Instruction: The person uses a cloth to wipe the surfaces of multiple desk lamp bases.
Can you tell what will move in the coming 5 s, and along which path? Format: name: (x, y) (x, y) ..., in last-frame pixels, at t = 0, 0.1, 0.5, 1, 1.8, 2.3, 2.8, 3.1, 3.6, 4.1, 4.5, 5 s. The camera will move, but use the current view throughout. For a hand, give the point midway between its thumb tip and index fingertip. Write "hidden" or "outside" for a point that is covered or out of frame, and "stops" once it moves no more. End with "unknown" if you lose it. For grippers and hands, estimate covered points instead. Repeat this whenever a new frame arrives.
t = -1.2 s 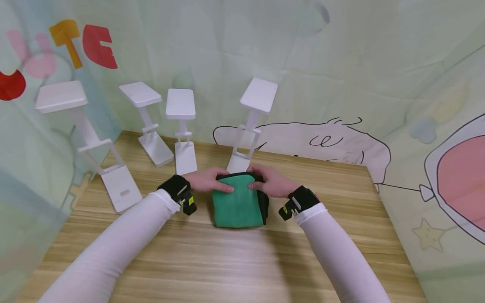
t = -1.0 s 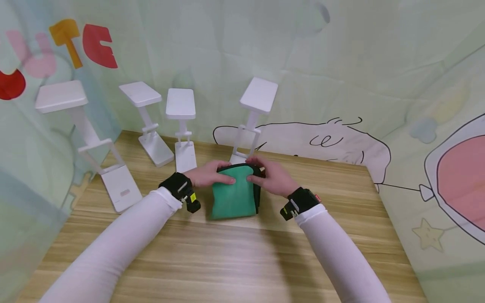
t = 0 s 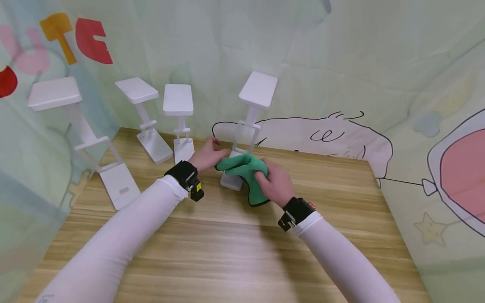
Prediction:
green cloth with black trim: (247, 173) (252, 169) (265, 157) (235, 178) (243, 168) (233, 180) (237, 164) (242, 168) (242, 179) (235, 170) (239, 168) (248, 178)
left hand: (231, 145) (231, 137) (250, 119) (252, 125) (248, 129) stops
right hand: (263, 170) (271, 167) (276, 155) (237, 190) (248, 173) (237, 186) (239, 168) (244, 172) (245, 185) (238, 175) (240, 170) (251, 182)

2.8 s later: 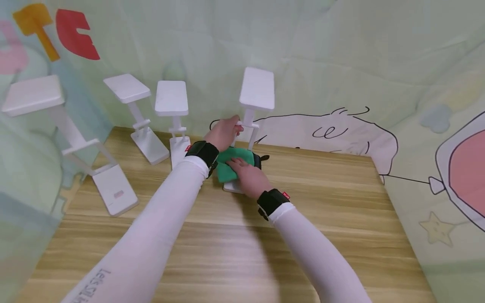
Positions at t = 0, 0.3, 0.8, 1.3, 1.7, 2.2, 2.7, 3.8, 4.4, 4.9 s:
green cloth with black trim: (236, 163) (241, 168) (242, 179) (234, 170) (238, 167) (248, 178) (235, 183) (247, 171) (246, 190) (231, 182)
right hand: (238, 168) (244, 172) (244, 186) (237, 176) (239, 170) (251, 183) (237, 187) (250, 175) (249, 194) (232, 188)

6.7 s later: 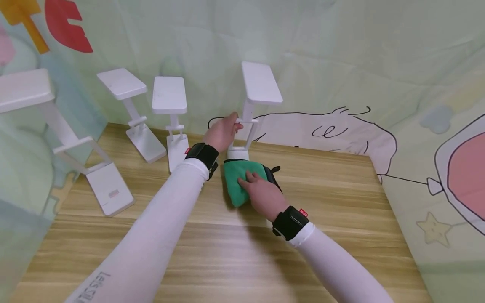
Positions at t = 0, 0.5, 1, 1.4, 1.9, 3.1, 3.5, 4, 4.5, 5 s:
green cloth with black trim: (246, 181) (238, 191) (231, 171) (236, 167) (241, 172) (230, 183) (231, 170) (239, 166) (249, 171) (251, 184)
right hand: (249, 185) (240, 197) (233, 177) (234, 173) (245, 176) (233, 186) (233, 176) (240, 169) (253, 175) (254, 188)

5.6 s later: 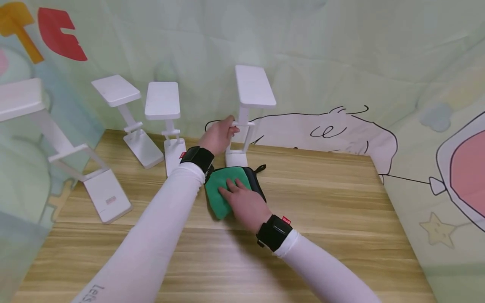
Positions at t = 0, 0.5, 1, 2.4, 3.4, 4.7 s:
green cloth with black trim: (230, 190) (232, 171) (236, 170) (229, 194) (230, 170) (239, 198)
right hand: (232, 193) (231, 179) (239, 174) (233, 199) (232, 179) (242, 204)

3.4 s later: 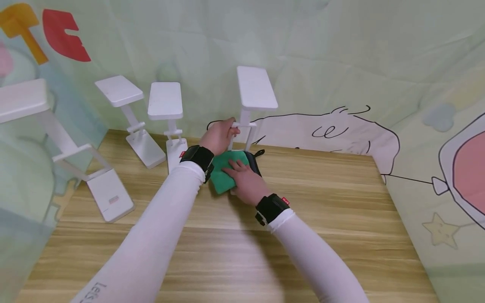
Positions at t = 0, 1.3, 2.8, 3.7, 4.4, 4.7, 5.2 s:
green cloth with black trim: (232, 170) (241, 198) (246, 174) (233, 192) (237, 171) (245, 173) (246, 190)
right hand: (234, 179) (244, 203) (248, 180) (236, 195) (241, 176) (250, 178) (250, 194)

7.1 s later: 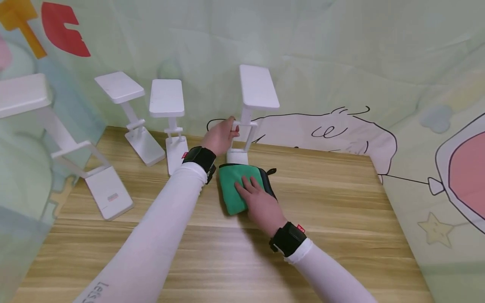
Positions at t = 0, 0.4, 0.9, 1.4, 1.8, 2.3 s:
green cloth with black trim: (243, 188) (233, 188) (233, 170) (239, 170) (245, 184) (242, 193)
right hand: (249, 192) (237, 191) (237, 174) (243, 174) (251, 188) (250, 196)

